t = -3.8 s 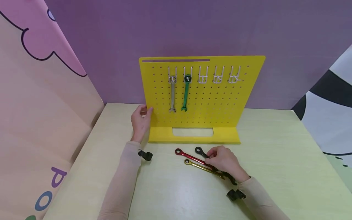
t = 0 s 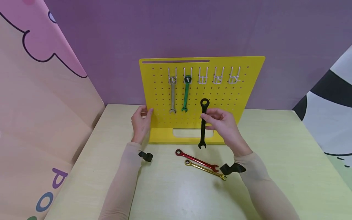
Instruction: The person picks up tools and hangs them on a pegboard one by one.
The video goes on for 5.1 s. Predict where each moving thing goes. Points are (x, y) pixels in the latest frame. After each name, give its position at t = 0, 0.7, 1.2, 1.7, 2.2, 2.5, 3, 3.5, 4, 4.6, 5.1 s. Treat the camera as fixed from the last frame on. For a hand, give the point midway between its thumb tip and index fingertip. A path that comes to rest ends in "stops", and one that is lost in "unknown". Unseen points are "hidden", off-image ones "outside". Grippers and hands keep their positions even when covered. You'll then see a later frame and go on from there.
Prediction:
black wrench: (203, 123) (205, 115) (203, 110) (200, 106) (200, 103) (200, 102) (201, 101) (201, 99) stops
right hand: (209, 114) (211, 106) (209, 100) (206, 97) (206, 94) (206, 92) (207, 91) (207, 89) (206, 89) (206, 90) (206, 92)

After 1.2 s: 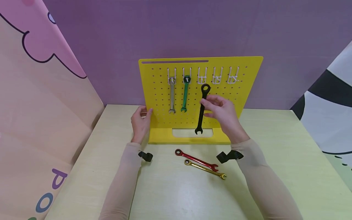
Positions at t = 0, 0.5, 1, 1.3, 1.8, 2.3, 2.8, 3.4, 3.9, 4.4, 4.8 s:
black wrench: (202, 109) (199, 106) (199, 103) (199, 102) (200, 101) (200, 99) (199, 98) stops
right hand: (208, 100) (205, 97) (205, 94) (205, 92) (206, 91) (206, 89) (205, 89) (205, 90) (205, 92) (204, 97) (204, 100)

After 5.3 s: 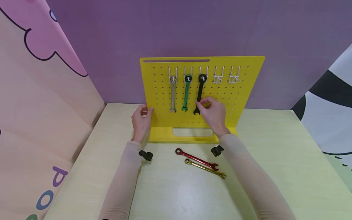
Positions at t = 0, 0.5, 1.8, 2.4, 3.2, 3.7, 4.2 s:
right hand: (204, 104) (203, 106) (200, 146) (202, 159) (201, 160) (202, 161) (203, 156)

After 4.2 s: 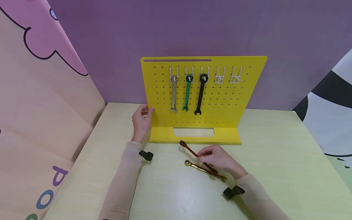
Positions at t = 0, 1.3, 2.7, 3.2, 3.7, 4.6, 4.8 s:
red wrench: (198, 157) (195, 152) (215, 125) (217, 119) (220, 116) (221, 106) (221, 105)
right hand: (203, 156) (200, 150) (219, 126) (222, 120) (224, 117) (225, 108) (225, 107)

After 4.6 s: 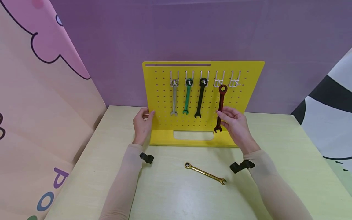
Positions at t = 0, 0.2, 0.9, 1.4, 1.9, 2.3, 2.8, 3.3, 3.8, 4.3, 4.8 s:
red wrench: (221, 109) (220, 108) (219, 105) (218, 104) (217, 103) (217, 102) (216, 102) (215, 100) stops
right hand: (224, 111) (224, 110) (223, 107) (222, 105) (221, 104) (221, 102) (220, 103) (218, 104) (217, 108) stops

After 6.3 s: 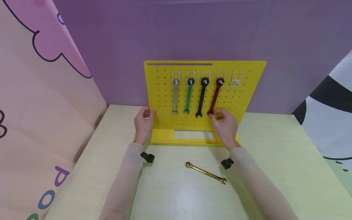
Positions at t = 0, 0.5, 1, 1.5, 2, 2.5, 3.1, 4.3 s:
right hand: (217, 114) (216, 120) (214, 130) (211, 142) (206, 157) (209, 169) (209, 172) (209, 175)

